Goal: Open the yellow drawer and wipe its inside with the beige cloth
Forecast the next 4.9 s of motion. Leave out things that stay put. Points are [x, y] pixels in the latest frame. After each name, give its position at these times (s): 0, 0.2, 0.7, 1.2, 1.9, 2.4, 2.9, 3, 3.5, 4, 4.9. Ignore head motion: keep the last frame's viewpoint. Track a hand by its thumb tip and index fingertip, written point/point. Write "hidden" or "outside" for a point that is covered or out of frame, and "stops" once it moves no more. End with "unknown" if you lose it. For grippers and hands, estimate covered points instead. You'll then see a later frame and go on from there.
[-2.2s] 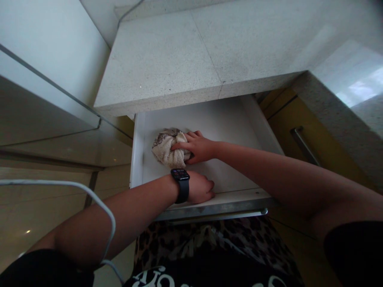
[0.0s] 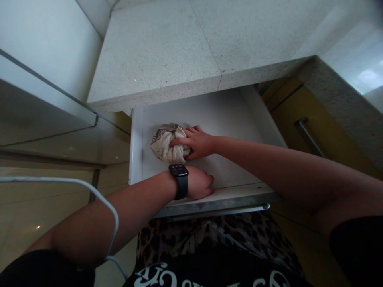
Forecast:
beige cloth: [170, 143] [170, 143] [178, 131] [183, 123] [181, 125] [188, 117] [169, 143] [170, 143] [189, 117] [189, 117] [176, 134]
right hand: [186, 158]/[171, 144] [185, 158]/[171, 145] [191, 146]/[179, 130] [191, 140]/[183, 122] [193, 140]/[183, 124] [194, 135]/[188, 116] [186, 159]/[171, 145] [187, 157]/[173, 143] [198, 133]/[191, 116] [197, 133]/[191, 116] [188, 151]/[176, 135]

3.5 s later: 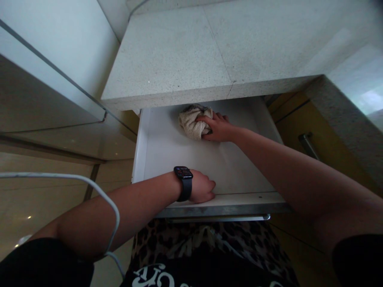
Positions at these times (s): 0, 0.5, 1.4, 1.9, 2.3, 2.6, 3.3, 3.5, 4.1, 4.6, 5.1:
beige cloth: [195, 121] [195, 122] [181, 136] stops
right hand: [203, 137]/[197, 120] [202, 138]/[197, 120] [192, 154]/[181, 137] stops

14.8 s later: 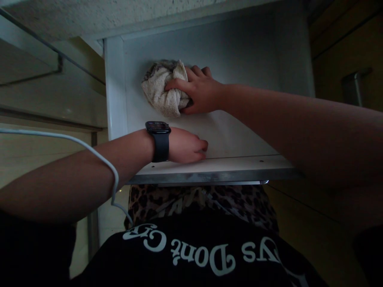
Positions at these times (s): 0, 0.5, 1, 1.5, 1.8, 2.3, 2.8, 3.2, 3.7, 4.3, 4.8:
beige cloth: [165, 88] [165, 87] [165, 87] [165, 87] [165, 87] [165, 88] [165, 89] [166, 88] [185, 99] [207, 83] [203, 81]
right hand: [183, 112]/[166, 87] [183, 111]/[166, 87] [182, 110]/[166, 86] [181, 111]/[165, 86] [180, 110]/[165, 87] [182, 110]/[166, 87] [182, 112]/[167, 87] [182, 113]/[166, 88] [195, 113]/[183, 94] [203, 105]/[203, 80] [201, 101]/[201, 76]

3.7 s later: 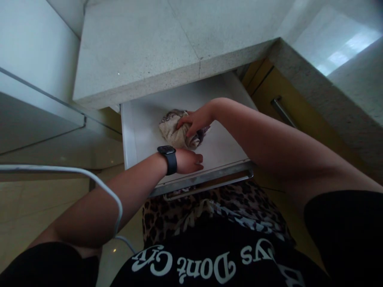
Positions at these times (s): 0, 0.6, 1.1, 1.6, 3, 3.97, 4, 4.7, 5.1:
beige cloth: [180, 130] [193, 117] [190, 116] [190, 116] [190, 116] [186, 114] stops
right hand: [189, 138]/[177, 127] [194, 131]/[189, 115] [192, 129]/[187, 113] [191, 129]/[187, 113] [190, 128]/[186, 113] [187, 125]/[185, 111] stops

